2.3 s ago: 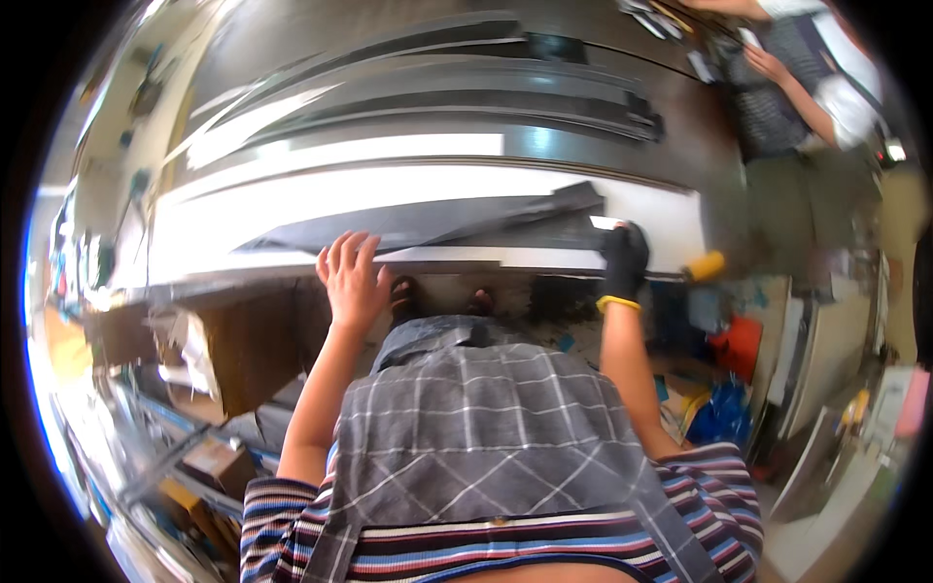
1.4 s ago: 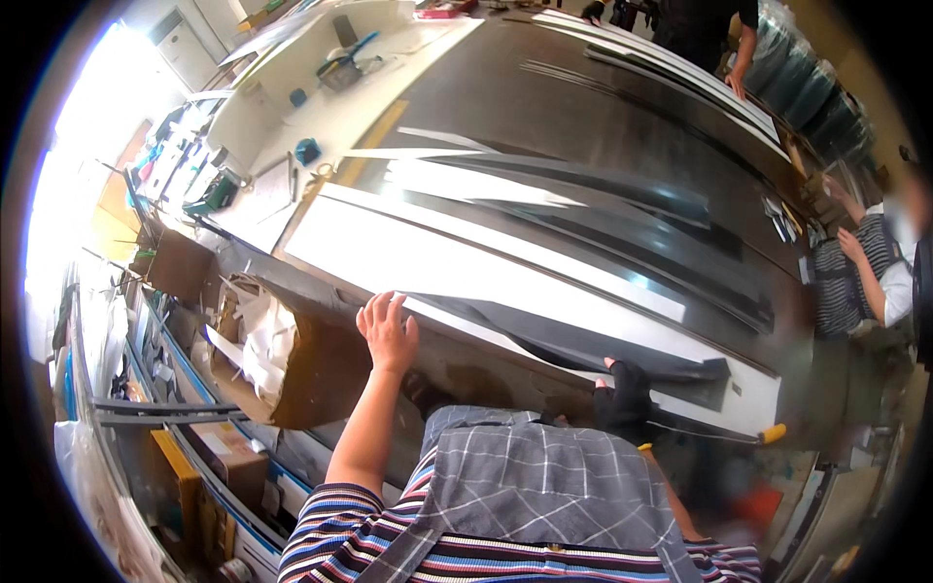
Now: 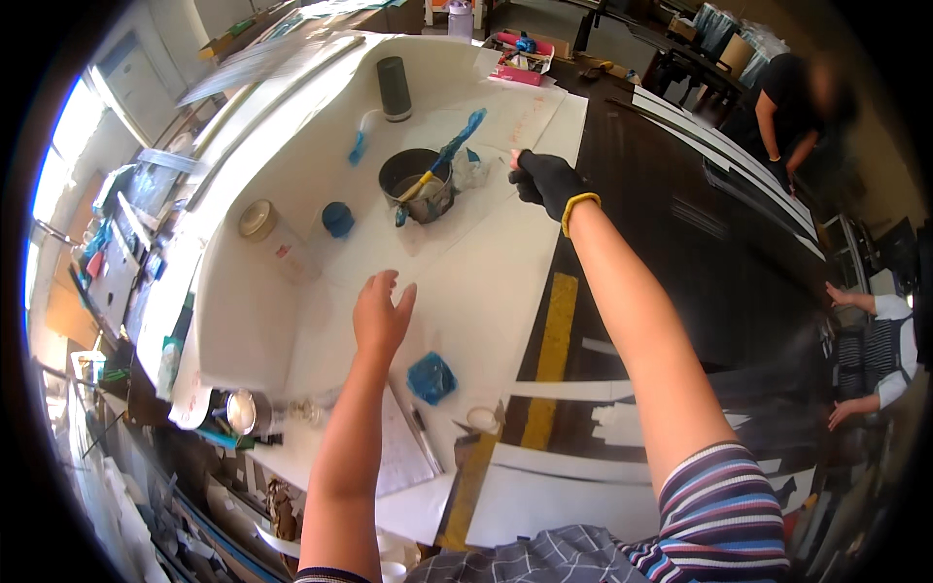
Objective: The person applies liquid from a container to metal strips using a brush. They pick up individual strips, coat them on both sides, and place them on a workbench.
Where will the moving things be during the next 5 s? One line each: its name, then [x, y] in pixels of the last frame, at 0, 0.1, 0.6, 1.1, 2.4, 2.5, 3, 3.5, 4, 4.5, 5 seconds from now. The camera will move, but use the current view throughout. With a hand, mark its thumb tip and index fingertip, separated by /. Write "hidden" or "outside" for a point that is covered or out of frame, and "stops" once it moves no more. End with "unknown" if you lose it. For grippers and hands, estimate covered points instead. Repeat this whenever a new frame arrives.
blue-handled brush with yellow ferrule: [445, 154] [445, 154] [439, 158] [487, 92] [442, 159] [444, 162] [489, 213] [741, 501] [753, 547] [757, 541] [772, 551]
long black tapered strip: [700, 509] [700, 509] [700, 509] [700, 509] [700, 509] [700, 509] [700, 509] [700, 509] [719, 470] [754, 449] [831, 490]
left hand: [411, 291]/[396, 278] [410, 261]/[393, 248] [404, 229]/[395, 233] [407, 229]/[388, 221] [338, 401]/[319, 384] [340, 415]/[322, 398] [329, 487]/[313, 472] [558, 551]/[566, 540] [746, 511]/[757, 494] [797, 465]/[802, 454] [874, 485]/[878, 475]
right hand: [515, 151]/[517, 166] [498, 134]/[500, 150] [461, 115]/[467, 134] [540, 90]/[536, 104] [458, 174]/[460, 159] [465, 181]/[465, 166] [501, 223]/[505, 209] [737, 523]/[731, 519] [752, 567]/[751, 558] [758, 554]/[758, 546] [768, 567]/[771, 554]

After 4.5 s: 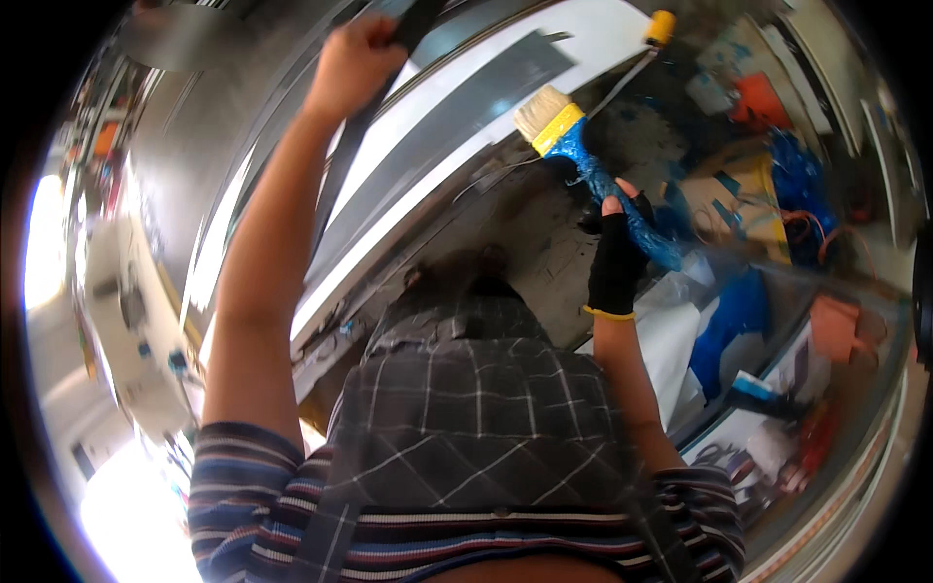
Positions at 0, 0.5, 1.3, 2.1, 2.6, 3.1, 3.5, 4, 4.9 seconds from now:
blue-handled brush with yellow ferrule: [595, 175] [538, 191] hidden hidden hidden hidden hidden hidden hidden
long black tapered strip: [364, 117] [213, 110] [70, 168] [64, 170] [62, 170] hidden hidden hidden hidden
right hand: [607, 199]/[610, 183] [576, 228]/[572, 192] unknown

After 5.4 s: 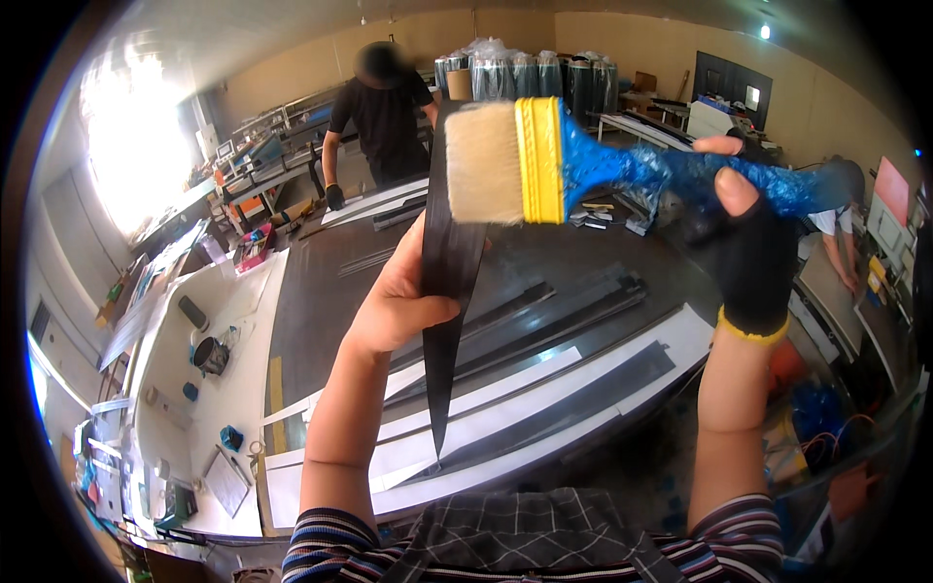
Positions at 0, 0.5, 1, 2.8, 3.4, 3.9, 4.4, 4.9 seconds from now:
blue-handled brush with yellow ferrule: [649, 171] [648, 181] [651, 187] [213, 312] [218, 353] [231, 352] [261, 304] [400, 219]
long black tapered strip: [449, 277] [447, 272] [452, 266] [240, 433] [262, 419] [250, 413] [241, 377] [335, 342]
left hand: [452, 309]/[461, 200] [443, 301]/[466, 192] [450, 295]/[476, 170] [243, 439]/[235, 424] [262, 424]/[267, 416] [254, 415]/[251, 405] [239, 375]/[229, 346] [338, 360]/[325, 294]
right hand: [731, 174]/[703, 144] [750, 208]/[736, 157] [730, 233]/[732, 173] [214, 308]/[218, 306] [218, 347]/[221, 343] [238, 351]/[235, 347] [262, 297]/[269, 283] [454, 228]/[450, 191]

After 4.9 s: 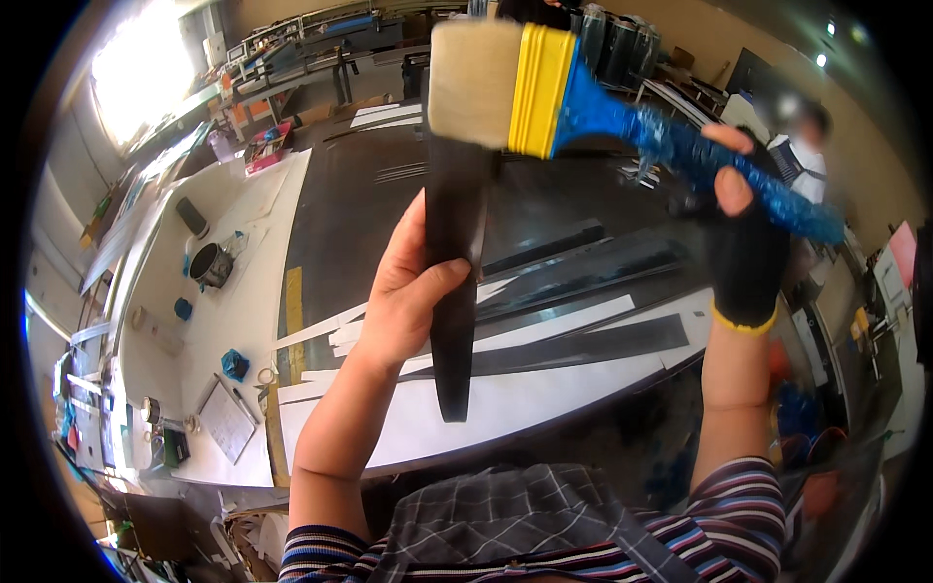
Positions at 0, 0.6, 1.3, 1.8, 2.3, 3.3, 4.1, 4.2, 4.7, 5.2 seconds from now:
blue-handled brush with yellow ferrule: [634, 125] [711, 232] [634, 325] [554, 351] [518, 350] [500, 343] [486, 287] [483, 298] [493, 310] [511, 299]
long black tapered strip: [455, 248] [546, 235] [518, 169] [462, 201] [433, 215] [379, 223] [358, 189] [344, 189] [348, 205] [345, 186]
left hand: [459, 273]/[445, 181] [471, 108]/[567, 98] outside [508, 53]/[532, 23] [429, 28]/outside [318, 43]/outside [346, 67]/[351, 42] [332, 62]/[341, 33] [335, 57]/[349, 38] [263, 41]/[316, 23]
right hand: [725, 171]/[706, 128] [774, 294]/[773, 242] [673, 365]/[680, 325] [583, 383]/[590, 360] [537, 380]/[544, 358] [529, 374]/[529, 352] [524, 327]/[522, 304] [521, 331]/[519, 309] [534, 336]/[531, 310] [546, 321]/[544, 294]

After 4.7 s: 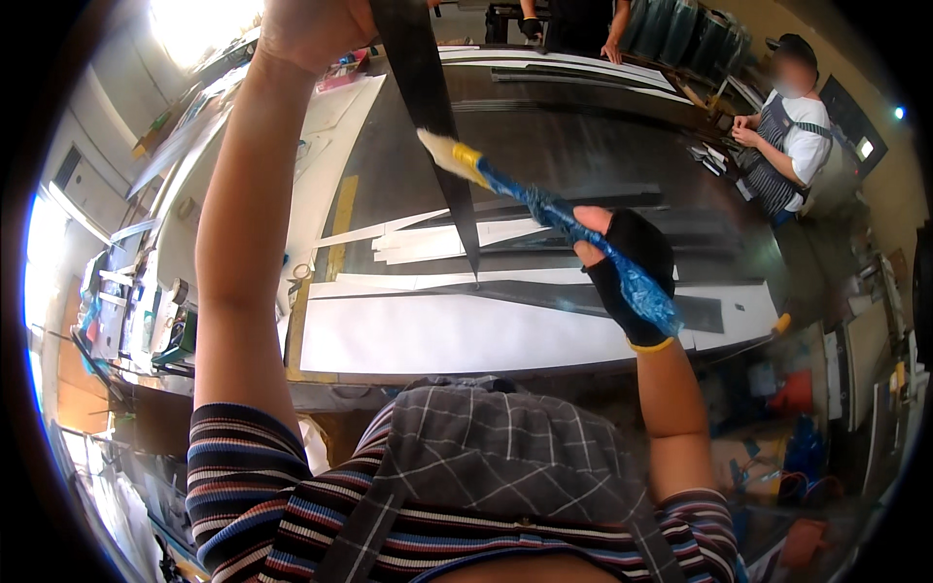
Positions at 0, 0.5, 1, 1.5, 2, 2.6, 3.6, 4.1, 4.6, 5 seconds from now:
blue-handled brush with yellow ferrule: [544, 208] [562, 199] [591, 126] outside outside outside [602, 19] [617, 102] [590, 117] [568, 187]
long black tapered strip: [426, 95] [429, 68] [422, 63] [445, 56] [471, 38] [467, 53] [484, 64] [483, 60] [490, 88] [484, 56]
left hand: outside outside outside outside outside outside [449, 4]/outside outside [372, 13]/outside [377, 8]/outside
right hand: [579, 244]/[580, 215] [592, 228]/[594, 200] [648, 162]/[647, 120] outside unknown

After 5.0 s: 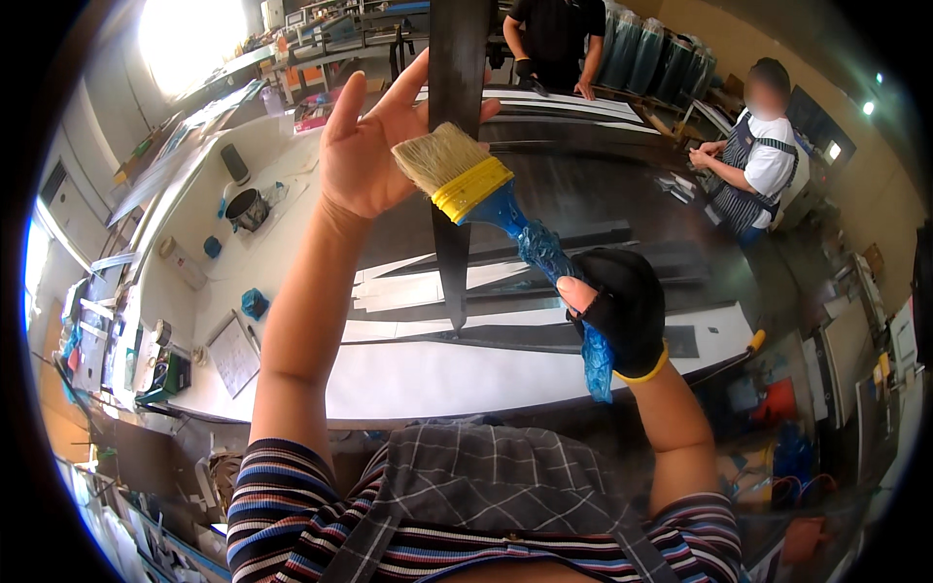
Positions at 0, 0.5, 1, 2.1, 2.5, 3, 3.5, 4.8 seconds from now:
blue-handled brush with yellow ferrule: [536, 245] [537, 257] [532, 254] [520, 272] [526, 284] [533, 270] [530, 291] [531, 309]
long black tapered strip: [455, 117] [453, 131] [446, 136] [453, 162] [453, 164] [464, 178] [467, 186] [475, 212]
left hand: [354, 69]/[449, 47] [441, 103]/[479, 87] [423, 99]/[464, 96] [426, 124]/[463, 136] [426, 126]/[463, 135] [448, 164]/[468, 157] [452, 175]/[472, 167] [464, 197]/[477, 200]
right hand: [561, 296]/[563, 284] [565, 302]/[567, 291] [561, 303]/[563, 288] [551, 314]/[548, 302] [556, 326]/[552, 313] [563, 310]/[559, 295] [558, 324]/[553, 311] [562, 339]/[554, 326]

